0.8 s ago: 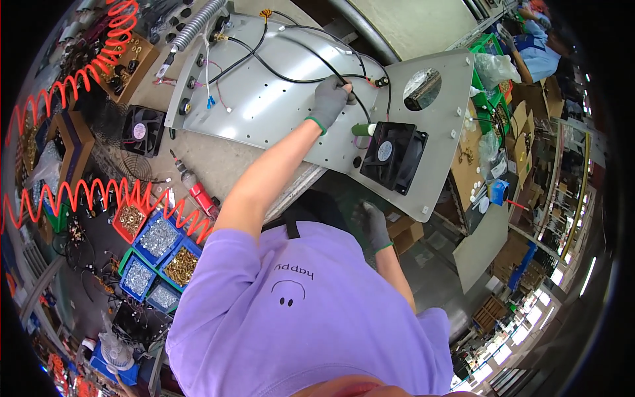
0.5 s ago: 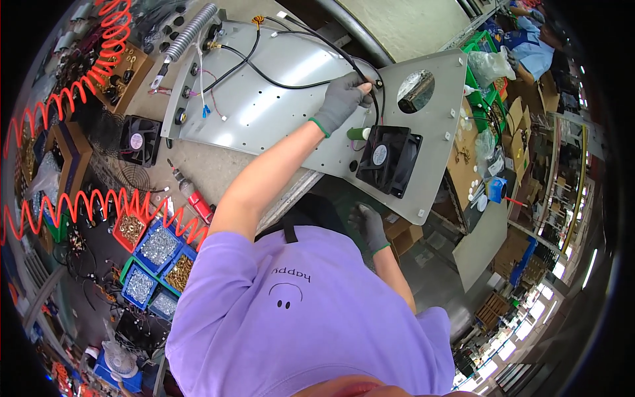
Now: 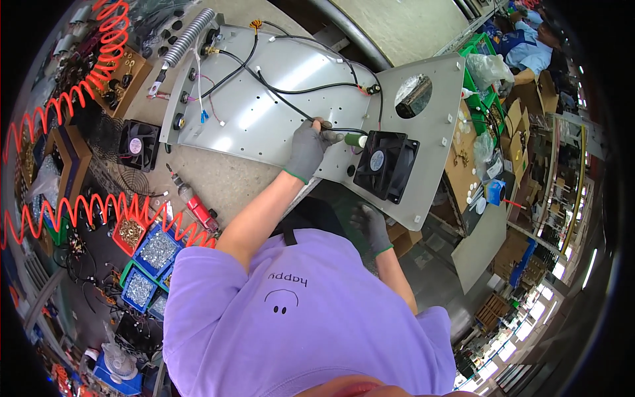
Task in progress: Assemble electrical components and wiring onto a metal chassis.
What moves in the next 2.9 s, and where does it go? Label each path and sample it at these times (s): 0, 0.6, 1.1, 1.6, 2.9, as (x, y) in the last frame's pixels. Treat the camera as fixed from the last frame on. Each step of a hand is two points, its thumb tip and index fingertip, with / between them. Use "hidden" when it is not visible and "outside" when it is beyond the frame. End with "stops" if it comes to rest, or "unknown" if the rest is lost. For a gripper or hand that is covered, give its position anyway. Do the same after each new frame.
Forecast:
black flexible tube: (306, 116) (326, 129) (306, 116) (363, 98) (302, 124)
left hand: (319, 119)/(328, 119) (332, 151)/(339, 155) (338, 127)/(340, 128) (366, 104)/(364, 100) (358, 146)/(362, 144)
right hand: (365, 207)/(358, 205) (399, 207)/(398, 200) (440, 144)/(460, 115) stops

